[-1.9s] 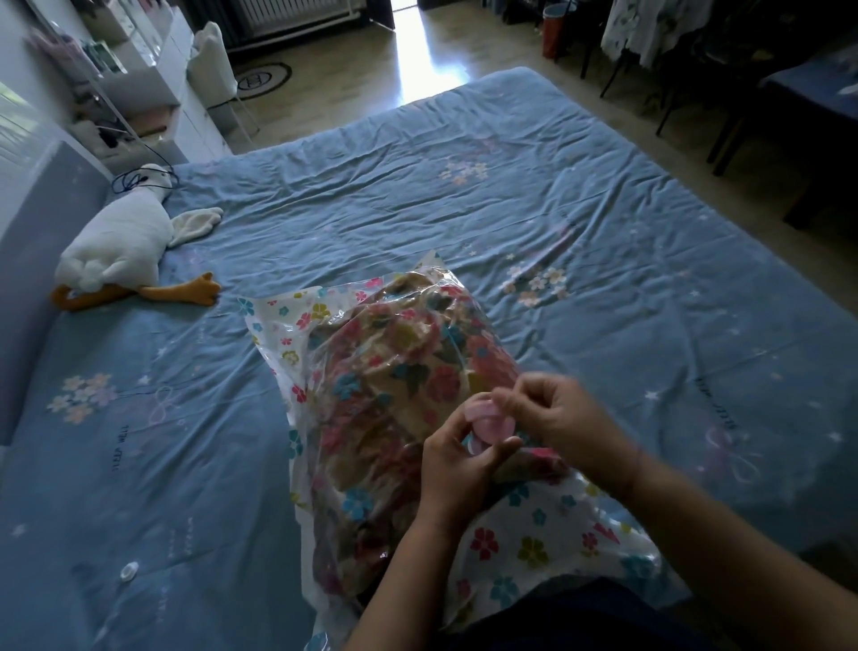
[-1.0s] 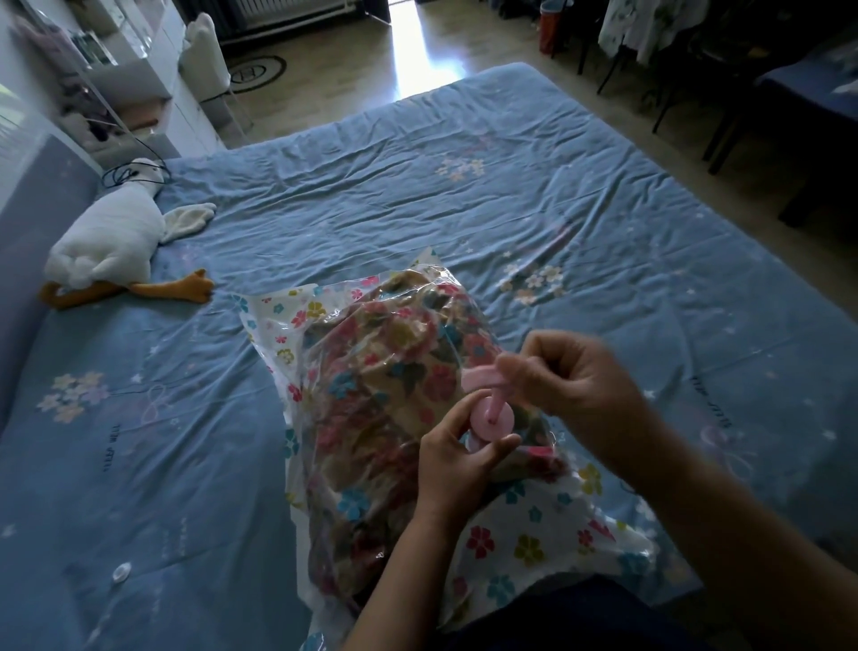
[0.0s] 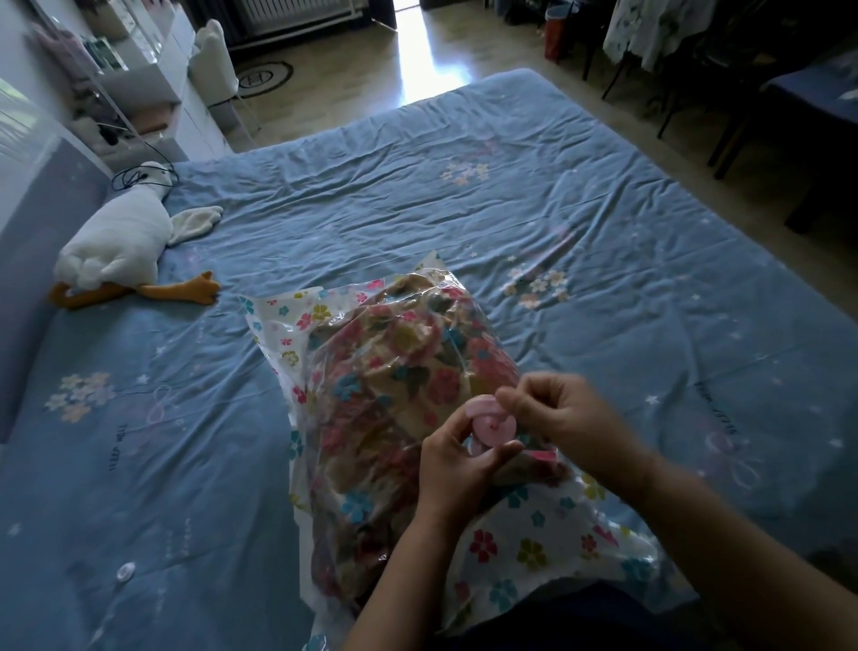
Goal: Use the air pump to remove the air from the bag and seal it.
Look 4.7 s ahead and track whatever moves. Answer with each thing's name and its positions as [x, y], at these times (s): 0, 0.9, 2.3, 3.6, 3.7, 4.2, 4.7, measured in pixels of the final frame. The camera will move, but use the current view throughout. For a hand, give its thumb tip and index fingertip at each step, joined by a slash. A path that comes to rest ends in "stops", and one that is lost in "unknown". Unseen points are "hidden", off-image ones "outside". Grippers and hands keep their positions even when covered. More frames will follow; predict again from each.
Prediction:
right hand: [495, 394]/[519, 423] [503, 366]/[521, 404] [514, 360]/[529, 398] [537, 343]/[553, 390] [538, 351]/[551, 396] [514, 355]/[532, 403] [504, 373]/[524, 409]

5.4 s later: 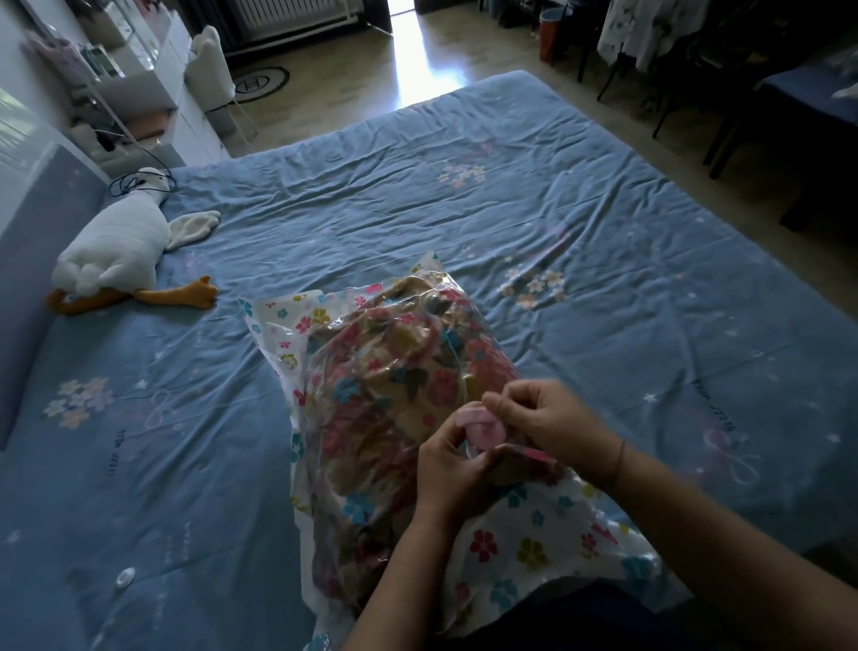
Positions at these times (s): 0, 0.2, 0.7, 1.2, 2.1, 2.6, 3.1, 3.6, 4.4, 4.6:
right hand: [481, 401]/[500, 426] [484, 391]/[500, 421] [500, 408]/[516, 437] [494, 423]/[511, 448] [493, 395]/[515, 423] [490, 394]/[508, 417] [489, 400]/[507, 421] [482, 407]/[504, 426] [494, 352]/[511, 387] [474, 411]/[505, 439]

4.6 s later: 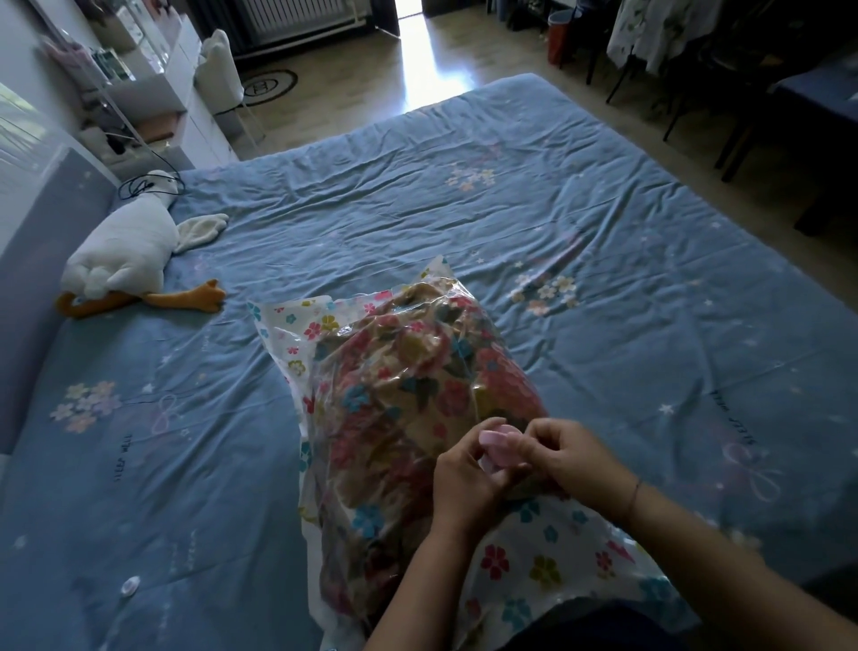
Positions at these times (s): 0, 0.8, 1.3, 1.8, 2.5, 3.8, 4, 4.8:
right hand: [493, 429]/[524, 458] [515, 385]/[542, 420] [510, 397]/[538, 425] [516, 408]/[540, 434] [502, 422]/[530, 446] [501, 429]/[523, 450] [510, 400]/[533, 428] [502, 434]/[530, 454]

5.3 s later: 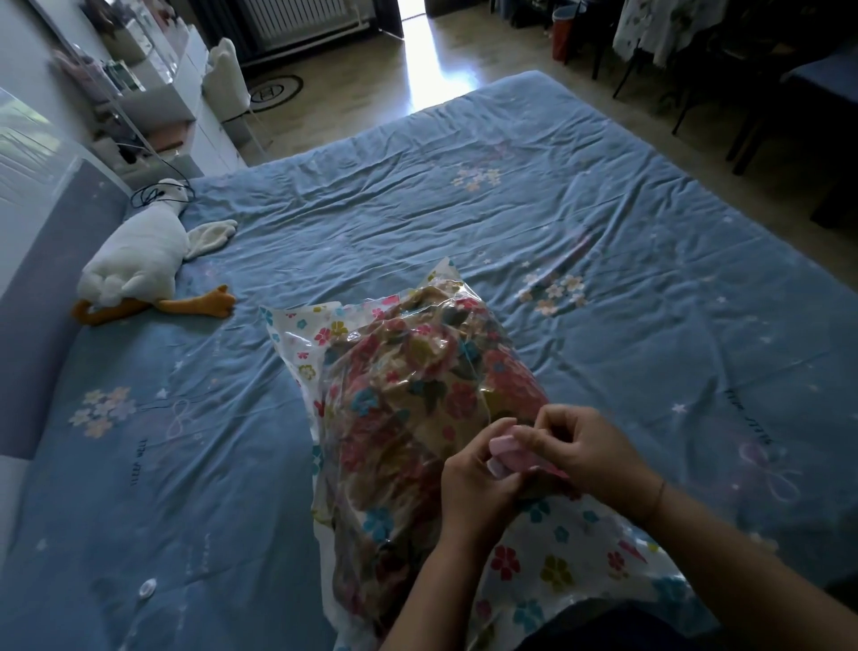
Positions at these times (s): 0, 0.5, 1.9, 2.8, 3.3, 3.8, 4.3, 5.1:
right hand: [507, 429]/[542, 450] [508, 418]/[541, 440] [501, 426]/[540, 452] [504, 430]/[537, 458] [510, 426]/[542, 456] [515, 423]/[541, 451] [515, 412]/[540, 443] [499, 424]/[538, 456]

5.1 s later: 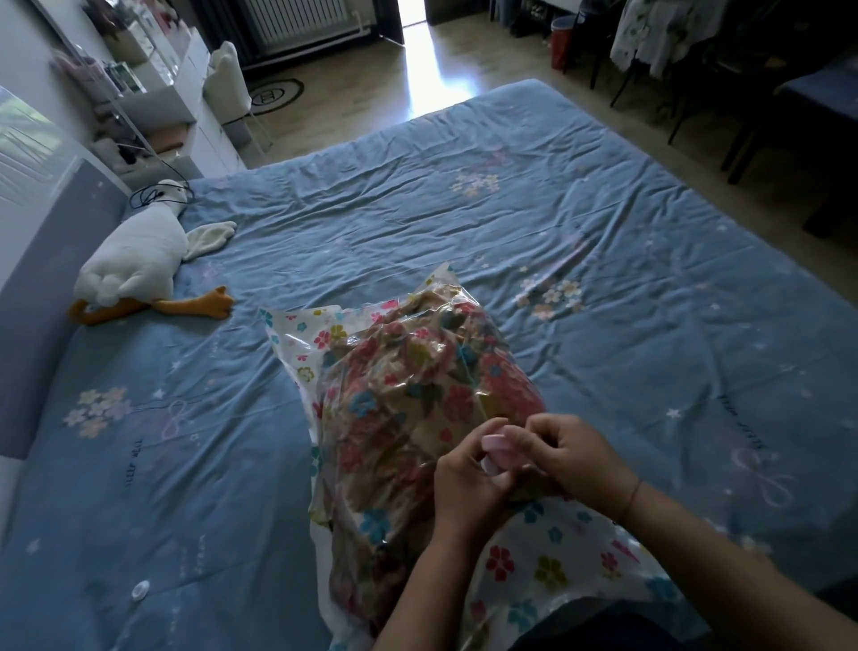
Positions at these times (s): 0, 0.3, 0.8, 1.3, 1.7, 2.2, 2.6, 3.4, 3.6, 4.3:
pink hand air pump: [503, 451] [504, 437] [508, 443] [507, 440] [509, 443] [508, 441] [503, 435] [508, 454] [508, 463] [521, 510]
left hand: [528, 463]/[513, 424] [534, 457]/[509, 424] [539, 461]/[518, 433] [540, 459]/[516, 430] [541, 465]/[518, 435] [541, 461]/[518, 432] [534, 459]/[511, 426] [530, 471]/[507, 429] [541, 483]/[503, 443] [499, 461]/[523, 499]
right hand: [498, 426]/[536, 457] [530, 383]/[558, 424] [524, 394]/[548, 431] [517, 393]/[547, 428] [546, 386]/[566, 434] [530, 383]/[546, 424] [515, 380]/[532, 422] [519, 425]/[531, 461] [554, 440]/[534, 477] [495, 495]/[503, 519]

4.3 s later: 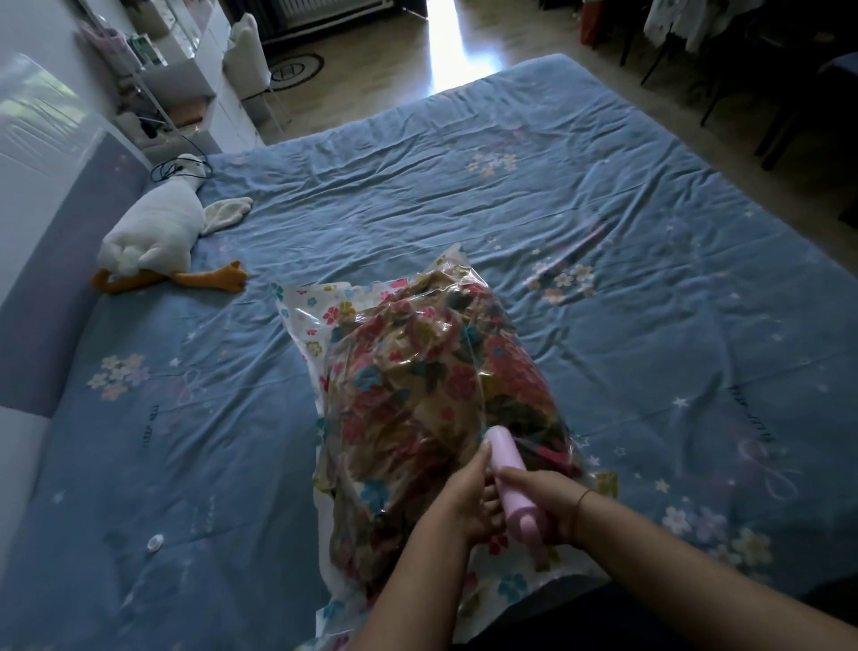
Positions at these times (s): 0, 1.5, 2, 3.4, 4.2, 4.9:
pink hand air pump: [513, 486] outside outside [79, 619] stops
small white valve cap: [155, 542] [155, 542] [155, 542] [123, 558] [206, 544] [401, 557]
left hand: [494, 437]/[516, 475] outside outside [49, 628]/[53, 629] [205, 554]/[218, 540] [401, 547]/[421, 552]
right hand: [489, 469]/[495, 493] outside outside [122, 563]/[127, 563] [211, 551]/[214, 553] [388, 578]/[403, 535]

